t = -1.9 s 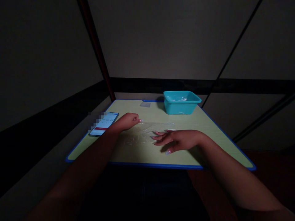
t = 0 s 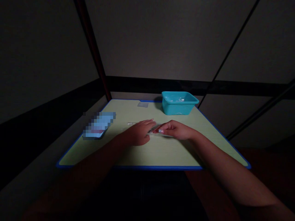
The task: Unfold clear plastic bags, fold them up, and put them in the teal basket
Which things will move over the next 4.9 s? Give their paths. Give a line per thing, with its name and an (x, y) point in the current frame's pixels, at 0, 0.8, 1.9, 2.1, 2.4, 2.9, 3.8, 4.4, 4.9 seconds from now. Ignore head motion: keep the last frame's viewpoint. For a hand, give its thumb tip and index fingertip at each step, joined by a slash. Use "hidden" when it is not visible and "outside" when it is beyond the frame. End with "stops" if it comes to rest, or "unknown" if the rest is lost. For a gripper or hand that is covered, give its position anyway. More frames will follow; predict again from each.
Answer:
left hand: (148, 136)/(158, 125) (145, 136)/(158, 129) (137, 131)/(137, 133) (136, 130)/(136, 132) (136, 129)/(135, 132) (134, 124)/(131, 127) (135, 120)/(130, 124) (133, 120)/(129, 124) (129, 120)/(131, 119)
right hand: (160, 133)/(154, 135) (160, 135)/(153, 134) (167, 133)/(163, 127) (170, 132)/(165, 129) (172, 127)/(169, 128) (170, 126)/(170, 128) (172, 123)/(168, 122) stops

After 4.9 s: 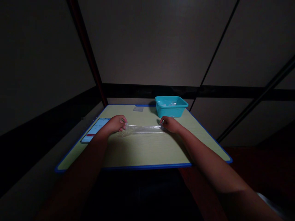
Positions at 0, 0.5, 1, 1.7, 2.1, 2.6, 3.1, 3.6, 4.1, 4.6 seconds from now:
left hand: (125, 125)/(126, 123) (124, 125)/(127, 124) (126, 124)/(127, 124) (129, 127)/(129, 127) (129, 124)/(126, 128) (126, 123)/(122, 126) (160, 145)/(158, 127) (154, 136)/(147, 125) (130, 131)/(124, 122) (135, 147)/(129, 136)
right hand: (164, 125)/(160, 124) (163, 125)/(161, 124) (151, 133)/(147, 124) (149, 135)/(147, 124) unknown

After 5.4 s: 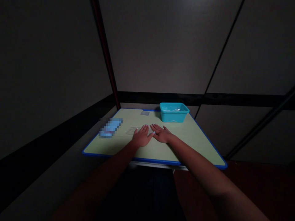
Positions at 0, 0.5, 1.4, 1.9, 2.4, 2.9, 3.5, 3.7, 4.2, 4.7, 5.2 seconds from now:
clear plastic bag: (145, 131) (148, 131) (151, 129) (151, 131) (151, 131) (150, 132) (148, 132) (149, 132) (148, 132) (148, 132) (150, 133)
left hand: (154, 133)/(150, 126) (144, 130)/(139, 125) (154, 131)/(156, 124) (155, 132)/(158, 127) (155, 133)/(157, 127) (152, 131)/(153, 125) (141, 120)/(140, 122) (141, 124)/(138, 126) (138, 127)/(138, 126) (142, 127)/(141, 122) (150, 135)/(150, 126)
right hand: (151, 134)/(151, 126) (157, 133)/(158, 125) (163, 127)/(160, 123) (161, 132)/(159, 124) (160, 137)/(160, 127) (155, 138)/(154, 126) (159, 134)/(160, 126) (159, 137)/(160, 126) (157, 137)/(157, 125) (158, 135)/(159, 125) (158, 135)/(158, 126)

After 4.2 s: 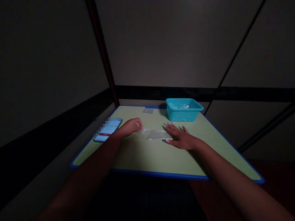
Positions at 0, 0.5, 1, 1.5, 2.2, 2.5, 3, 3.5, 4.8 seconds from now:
left hand: (142, 128)/(141, 127) (147, 128)/(145, 122) (157, 138)/(156, 126) (142, 125)/(141, 119) (141, 122)/(137, 126) (140, 128)/(139, 127) (138, 126)/(138, 125) (139, 121)/(137, 124) (137, 136)/(133, 135)

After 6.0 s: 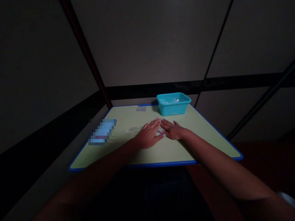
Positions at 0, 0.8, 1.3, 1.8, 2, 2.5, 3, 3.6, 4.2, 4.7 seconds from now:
clear plastic bag: (147, 130) (148, 130) (149, 130) (149, 130) (150, 131) (151, 130) (151, 130) (152, 130) stops
left hand: (164, 135)/(162, 122) (144, 132)/(139, 125) (150, 127)/(141, 119) (162, 131)/(157, 122) (151, 130)/(147, 122) (149, 125)/(146, 118) (143, 121)/(144, 119) (146, 126)/(146, 122) (154, 128)/(155, 122) (153, 130)/(156, 122)
right hand: (161, 132)/(158, 122) (161, 129)/(159, 120) (162, 129)/(159, 121) (163, 130)/(160, 121) (163, 129)/(160, 121) (165, 123)/(161, 117) (172, 121)/(172, 121) (169, 125)/(172, 125) (169, 126)/(172, 126) (164, 126)/(169, 124)

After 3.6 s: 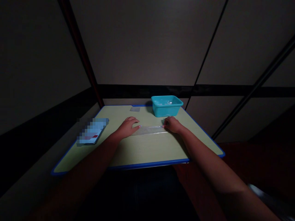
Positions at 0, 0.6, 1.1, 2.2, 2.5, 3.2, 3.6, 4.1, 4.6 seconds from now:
clear plastic bag: (146, 130) (148, 129) (148, 130) (145, 129) (143, 127) (137, 128) (143, 124) (146, 129) (146, 129)
left hand: (140, 126)/(140, 122) (148, 128)/(149, 122) (148, 130)/(150, 123) (153, 135)/(150, 121) (154, 135)/(149, 124) (151, 133)/(145, 131) (153, 132)/(149, 122) (152, 132)/(148, 120) (150, 129)/(148, 121)
right hand: (163, 126)/(165, 125) (162, 127)/(165, 126) (157, 127)/(162, 125) (154, 115)/(153, 110) (142, 112)/(141, 107) (128, 118)/(126, 116) (152, 112)/(150, 110) (169, 118)/(170, 117) (156, 126)/(158, 124)

